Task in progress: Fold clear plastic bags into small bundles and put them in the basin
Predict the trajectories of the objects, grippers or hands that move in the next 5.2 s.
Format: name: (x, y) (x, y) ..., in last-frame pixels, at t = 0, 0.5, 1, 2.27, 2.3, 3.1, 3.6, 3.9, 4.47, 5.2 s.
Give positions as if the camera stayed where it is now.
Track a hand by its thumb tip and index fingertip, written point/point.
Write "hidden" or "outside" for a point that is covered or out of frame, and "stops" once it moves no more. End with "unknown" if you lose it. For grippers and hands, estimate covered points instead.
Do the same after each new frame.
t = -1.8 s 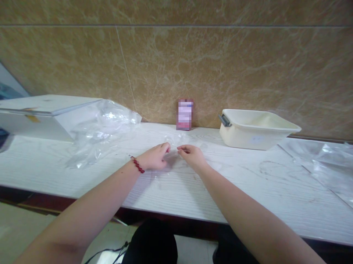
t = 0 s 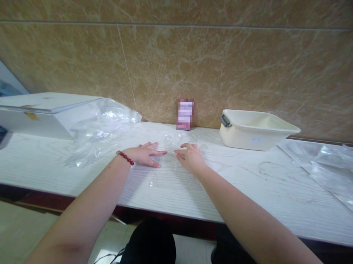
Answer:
clear plastic bag: (172, 161) (176, 161) (180, 163) (181, 165) stops
left hand: (157, 167)/(163, 153) (162, 150)/(163, 143) (194, 187)/(189, 179) (190, 141)/(190, 137) (190, 140)/(190, 137) (183, 148)/(186, 143) (180, 149)/(183, 147) (180, 149)/(183, 147) (182, 149)/(183, 150) (179, 151)/(181, 148)
right hand: (178, 154)/(175, 152) (207, 143)/(208, 141) (207, 146)/(206, 147) (197, 154)/(192, 137) (197, 154)/(192, 137) (198, 150)/(193, 144) (196, 155)/(193, 151) (197, 154)/(194, 151) (198, 157)/(193, 152) (198, 160)/(192, 152)

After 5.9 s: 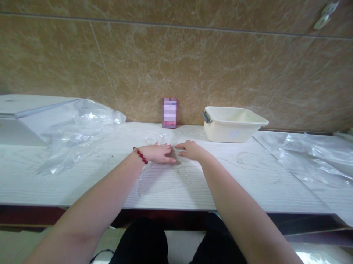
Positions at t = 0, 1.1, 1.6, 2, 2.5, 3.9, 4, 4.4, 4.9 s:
clear plastic bag: (166, 166) (167, 165) (167, 165) (167, 164) (167, 165) (163, 159) (162, 155) (163, 140) (166, 144)
left hand: (175, 162)/(175, 153) (159, 163)/(164, 152) (159, 159)/(164, 149) (157, 142)/(160, 140) (167, 153)/(173, 154) (166, 136)/(173, 140) (164, 132)/(173, 140) (146, 119)/(164, 132) (160, 140)/(162, 140)
right hand: (179, 153)/(175, 147) (180, 157)/(177, 146) (180, 158)/(177, 146) (180, 148)/(177, 144) (176, 153)/(174, 149) (181, 149)/(178, 148) (178, 140)/(176, 140) (178, 129)/(178, 130) (177, 146)/(179, 140)

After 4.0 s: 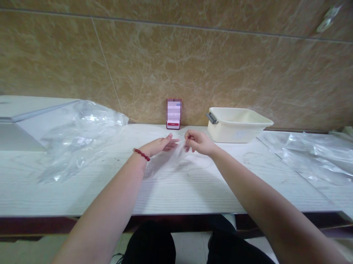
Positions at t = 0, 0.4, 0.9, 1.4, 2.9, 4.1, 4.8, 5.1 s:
clear plastic bag: (171, 158) (170, 143) (173, 146) (171, 149) (171, 145) (175, 145) stops
left hand: (172, 135)/(180, 141) (154, 121)/(171, 135) (168, 142)/(169, 142) (162, 143)/(161, 142) (160, 142)/(159, 138) (177, 149)/(174, 141) unknown
right hand: (187, 143)/(185, 142) (185, 131)/(185, 132) (185, 148)/(185, 142) (184, 152)/(181, 145) (183, 146)/(183, 139) (180, 151)/(183, 142) unknown

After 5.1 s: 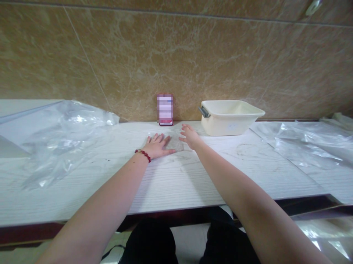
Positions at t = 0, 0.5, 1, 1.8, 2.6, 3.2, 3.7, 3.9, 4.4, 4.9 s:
clear plastic bag: (170, 142) (170, 141) (169, 142) (162, 143) (163, 143) (168, 143) (169, 143) stops
right hand: (184, 125)/(181, 124) (180, 129)/(177, 126) (174, 142)/(174, 135) (172, 143)/(174, 135) (171, 144)/(173, 135) (172, 143)/(175, 134) (182, 148)/(181, 146) (182, 151)/(180, 151) (182, 150)/(180, 151) (183, 145)/(181, 145)

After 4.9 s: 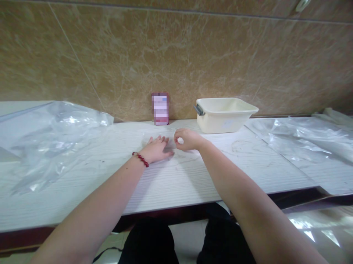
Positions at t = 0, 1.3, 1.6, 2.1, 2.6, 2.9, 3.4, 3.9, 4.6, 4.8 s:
clear plastic bag: (167, 142) (167, 136) (167, 136) (167, 136) (168, 139) (170, 137) (169, 135) (169, 136) (168, 131) (168, 129)
left hand: (172, 153)/(169, 139) (159, 136)/(165, 132) (158, 135)/(163, 129) (157, 134)/(161, 128) (153, 128)/(160, 125) (159, 134)/(161, 123) (156, 137)/(159, 124) (154, 127)/(156, 123) stops
right hand: (178, 144)/(176, 144) (175, 134)/(172, 133) (176, 133)/(173, 131) (177, 133)/(175, 131) (179, 132)/(179, 131) (180, 131)/(180, 130) (180, 129)/(181, 129) (180, 131)/(180, 130) (179, 126)/(183, 123) (178, 127)/(182, 127)

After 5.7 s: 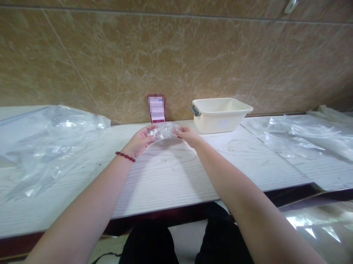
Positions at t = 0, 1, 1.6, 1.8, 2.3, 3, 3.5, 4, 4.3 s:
clear plastic bag: (164, 131) (165, 137) (167, 143) (168, 144) (167, 145) (170, 144) (169, 149) (166, 138) (159, 134)
left hand: (157, 137)/(157, 126) (159, 145)/(161, 132) (155, 148)/(160, 138) (154, 148)/(160, 141) (158, 149)/(166, 141) (156, 151)/(163, 139) (160, 141)/(162, 129) (163, 136)/(165, 129) (155, 133)/(155, 125)
right hand: (173, 131)/(172, 132) (173, 134)/(174, 136) (179, 142)/(181, 140) (183, 130)/(182, 130) (161, 146)/(161, 139) (176, 135)/(178, 131) (166, 146)/(169, 148) (167, 132)/(168, 136) (170, 131)/(170, 134)

